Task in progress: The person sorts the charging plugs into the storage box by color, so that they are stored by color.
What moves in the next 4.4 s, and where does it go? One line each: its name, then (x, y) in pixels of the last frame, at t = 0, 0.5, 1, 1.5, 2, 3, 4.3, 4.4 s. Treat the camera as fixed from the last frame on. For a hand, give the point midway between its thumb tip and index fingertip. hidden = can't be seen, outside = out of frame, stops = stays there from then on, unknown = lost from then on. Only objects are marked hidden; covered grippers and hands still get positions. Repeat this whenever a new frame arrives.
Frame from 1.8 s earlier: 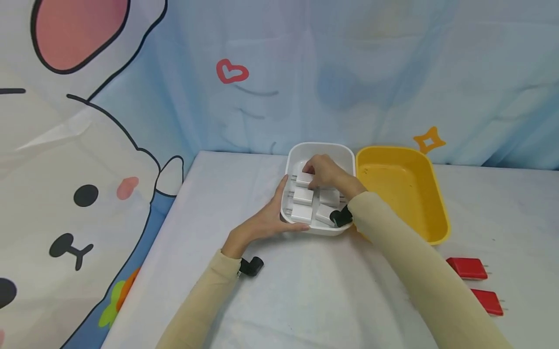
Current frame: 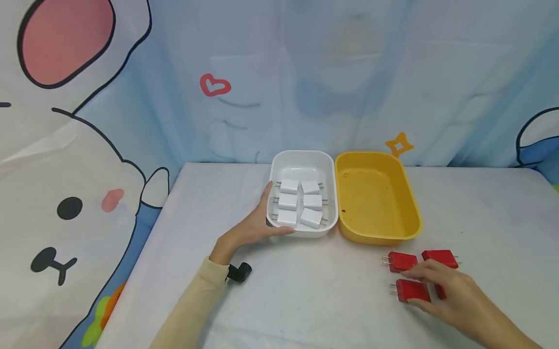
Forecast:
red charging plug: (412, 291) (413, 291) (414, 292) (404, 251) (369, 207) (356, 213) stops
right hand: (415, 285) (417, 288) (418, 290) (410, 252) (378, 209) (365, 213) (419, 265) (417, 264)

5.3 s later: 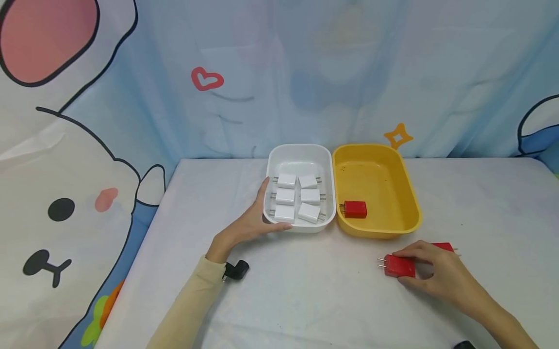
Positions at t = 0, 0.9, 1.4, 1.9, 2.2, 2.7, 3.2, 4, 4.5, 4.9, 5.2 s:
red charging plug: (399, 267) (368, 179) (356, 183) (354, 191) stops
red charging plug: (446, 284) (446, 284) (446, 284) (446, 284) (446, 284) (446, 284) (446, 284) (452, 281) (451, 274) (425, 209) (394, 200)
right hand: (408, 265) (379, 181) (368, 185) (366, 191) (365, 191) (384, 189) (455, 249) (462, 279) (459, 274) (438, 212) (405, 202)

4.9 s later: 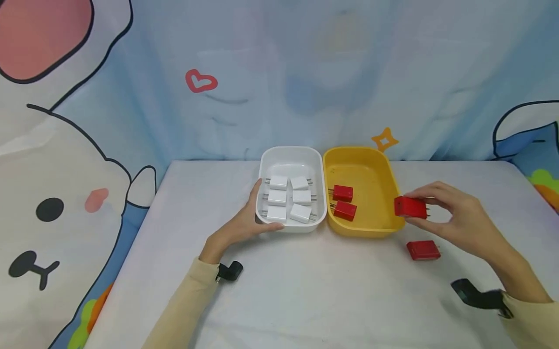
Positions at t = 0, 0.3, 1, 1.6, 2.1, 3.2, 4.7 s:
red charging plug: (411, 207) (382, 199) (369, 210) stops
red charging plug: (424, 250) (424, 250) (424, 250) (424, 250) (424, 250) (425, 247) (371, 179)
right hand: (422, 210) (392, 202) (375, 212) (375, 212) (407, 206) (428, 248) (377, 181)

